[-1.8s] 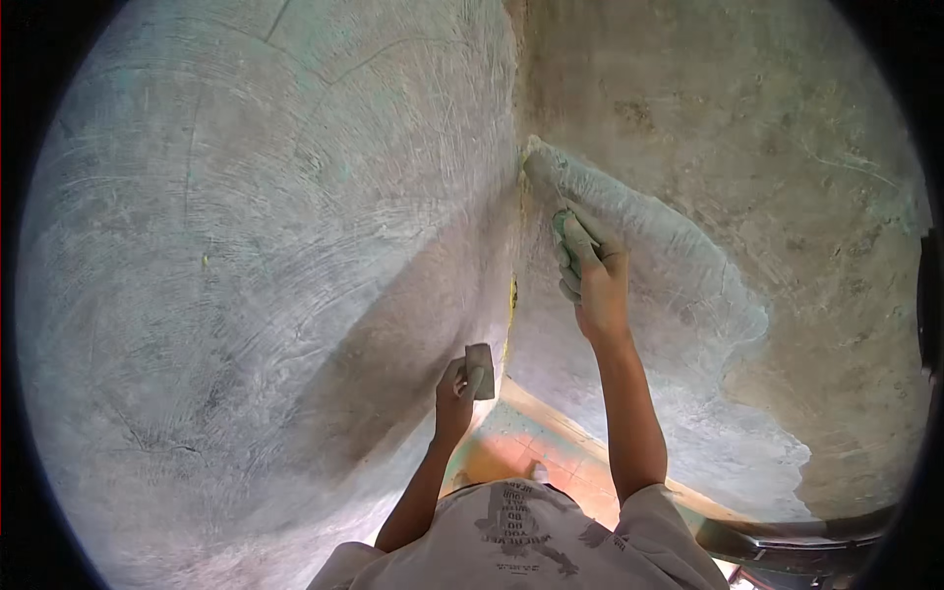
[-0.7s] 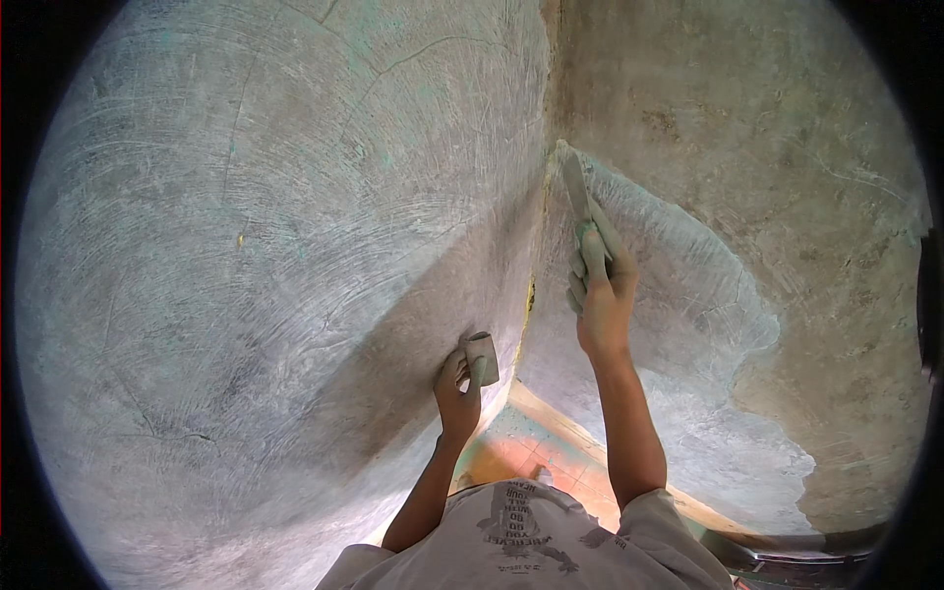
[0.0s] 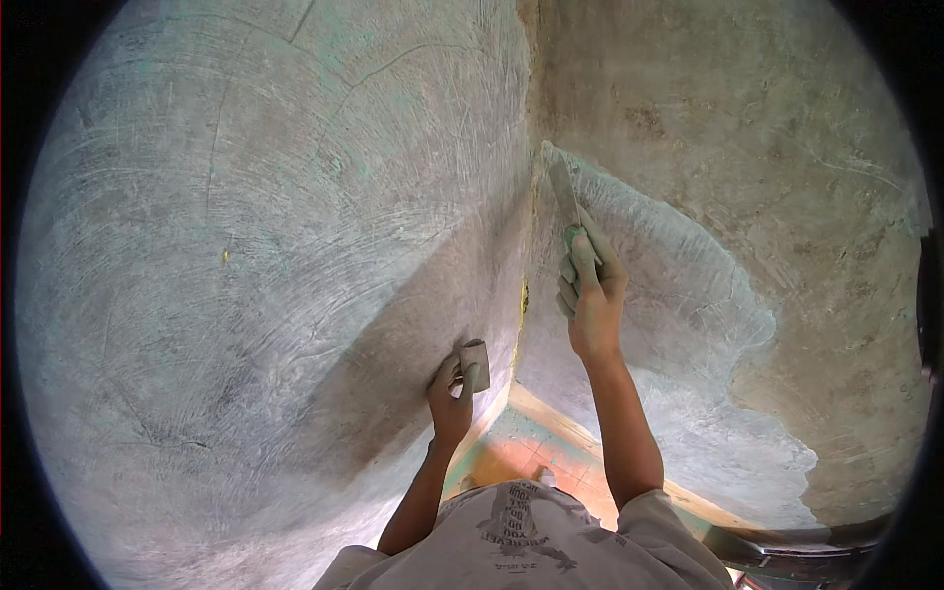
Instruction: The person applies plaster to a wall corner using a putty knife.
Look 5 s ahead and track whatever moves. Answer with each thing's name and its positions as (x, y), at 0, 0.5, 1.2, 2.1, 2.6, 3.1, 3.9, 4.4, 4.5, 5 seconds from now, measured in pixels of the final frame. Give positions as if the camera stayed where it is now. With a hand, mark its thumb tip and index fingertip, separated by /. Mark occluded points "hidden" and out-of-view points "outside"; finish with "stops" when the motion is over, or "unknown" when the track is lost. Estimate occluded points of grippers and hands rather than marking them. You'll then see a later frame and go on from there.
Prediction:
green-handled putty knife: (574, 227) (564, 227) (574, 246) (559, 217) (559, 250) (559, 241) (557, 242) (537, 247) (512, 279) (543, 230)
right hand: (576, 233)/(572, 206) (567, 239)/(564, 219) (576, 253)/(568, 234) (561, 236)/(561, 213) (559, 263)/(558, 241) (563, 258)/(559, 238) (557, 252)/(553, 233) (533, 258)/(544, 222) (510, 292)/(517, 259) (533, 247)/(539, 217)

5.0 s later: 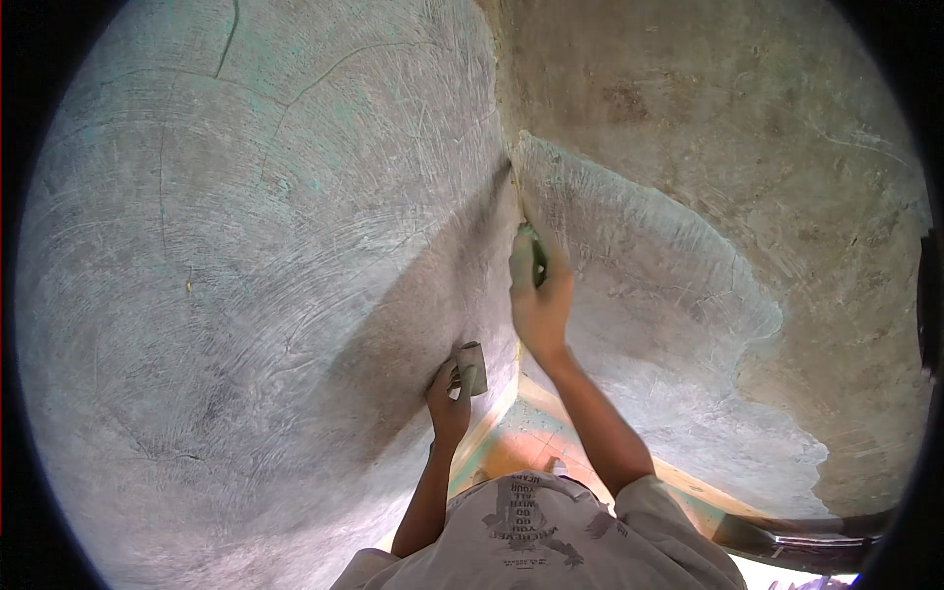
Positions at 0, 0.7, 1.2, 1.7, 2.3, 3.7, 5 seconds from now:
green-handled putty knife: (525, 227) (480, 257) (569, 246) (558, 225) (557, 201) (542, 210) (555, 220)
right hand: (516, 246)/(522, 214) (488, 263)/(493, 222) (559, 260)/(559, 235) (562, 232)/(550, 210) (572, 209)/(547, 196) (538, 218)/(539, 189) (558, 227)/(545, 204)

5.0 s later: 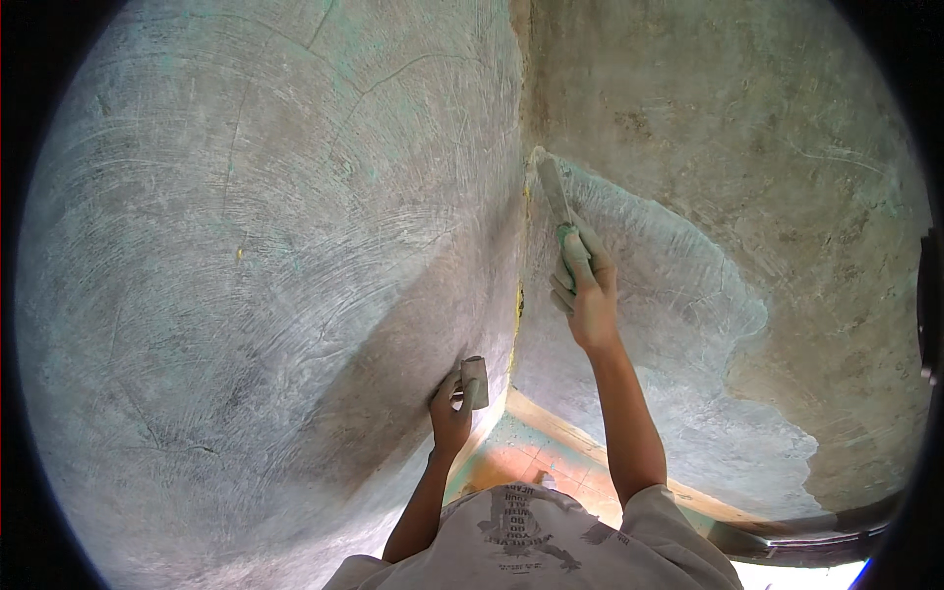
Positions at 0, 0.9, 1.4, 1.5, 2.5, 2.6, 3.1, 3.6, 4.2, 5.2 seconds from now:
green-handled putty knife: (565, 226) (578, 245) (557, 211) (558, 212) (524, 241) (530, 240) (542, 222) (524, 238) (530, 232) (497, 312)
left hand: (475, 383)/(470, 373) (473, 383)/(467, 375) (473, 384)/(467, 377) (473, 385)/(467, 377) (469, 387)/(463, 379) (470, 386)/(464, 379) (467, 385)/(462, 380) (469, 388)/(464, 381) (465, 392)/(458, 383) (464, 400)/(458, 391)
right hand: (568, 232)/(555, 212) (575, 251)/(571, 227) (565, 223)/(549, 210) (571, 219)/(549, 209) (523, 243)/(525, 211) (527, 240)/(529, 208) (533, 230)/(534, 204) (526, 240)/(527, 213) (524, 246)/(530, 212) (499, 316)/(502, 284)

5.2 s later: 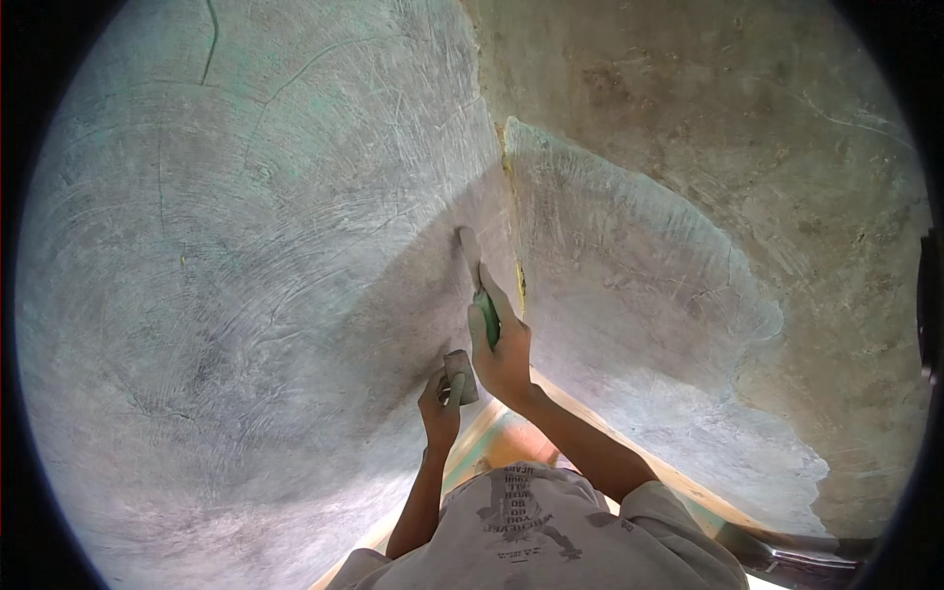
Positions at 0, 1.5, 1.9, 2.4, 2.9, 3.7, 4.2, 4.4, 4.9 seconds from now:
green-handled putty knife: (481, 292) (554, 244) (545, 239) (545, 238) (552, 251) (549, 239) (545, 264) (535, 325) (539, 313)
right hand: (483, 297)/(488, 263) (564, 250)/(550, 247) (555, 247)/(545, 236) (546, 246)/(544, 222) (551, 259)/(544, 242) (553, 248)/(542, 237) (548, 276)/(542, 259) (540, 328)/(537, 313) (541, 321)/(539, 310)

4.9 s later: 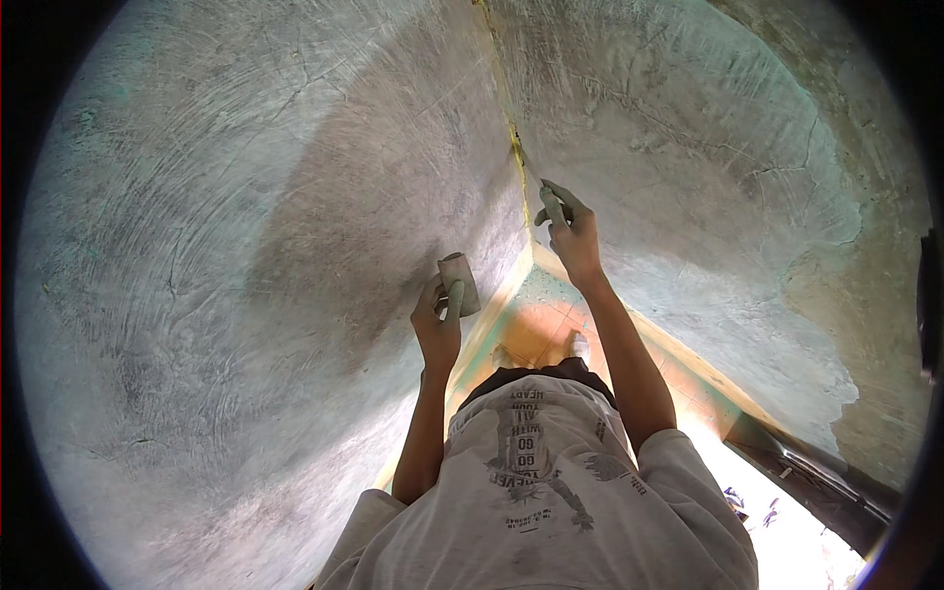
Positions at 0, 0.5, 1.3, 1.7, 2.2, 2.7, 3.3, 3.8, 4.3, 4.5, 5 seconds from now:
green-handled putty knife: (543, 187) (540, 181) (519, 269) (548, 292) (513, 290) (546, 330) (559, 319) (504, 319) (483, 293) (484, 290) (473, 309)
folded piece of sandpaper: (459, 285) (464, 282) (503, 278) (526, 283) (544, 329) (571, 310) (587, 303) (572, 255) (527, 272) (517, 290) (522, 152)
left hand: (458, 287)/(451, 276) (464, 284)/(458, 274) (498, 280)/(496, 264) (517, 282)/(513, 263) (505, 286)/(514, 274) (564, 313)/(539, 300) (583, 306)/(559, 297) (509, 318)/(491, 283) (498, 281)/(493, 263) (507, 289)/(501, 287) (475, 298)/(473, 278)
right hand: (546, 196)/(542, 183) (542, 187)/(538, 179) (526, 284)/(519, 261) (533, 297)/(529, 285) (554, 326)/(547, 313) (586, 314)/(575, 297) (591, 315)/(588, 286) (571, 256)/(573, 247) (531, 271)/(528, 263) (521, 291)/(522, 281) (523, 160)/(528, 156)

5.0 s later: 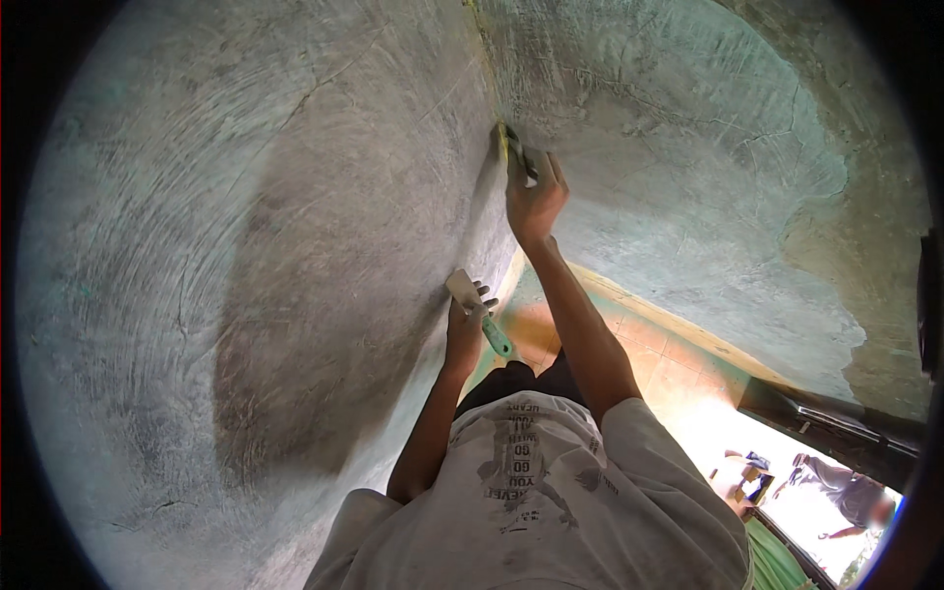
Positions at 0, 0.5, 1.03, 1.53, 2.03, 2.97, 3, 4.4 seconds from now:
folded piece of sandpaper: (515, 152) (502, 136) (494, 136) (484, 135) (481, 123) (505, 185) (506, 186) (508, 178)
left hand: (484, 304)/(478, 285) (480, 298)/(485, 297) (482, 309)/(476, 293) (481, 309)/(479, 290) (479, 308)/(481, 294) (474, 317)/(480, 312) stops
right hand: (516, 160)/(521, 155) (508, 155)/(507, 134) (507, 160)/(505, 133) (500, 159)/(496, 126) (500, 158)/(497, 130) (511, 192)/(512, 179) (511, 190)/(512, 177) (516, 180)/(519, 169)

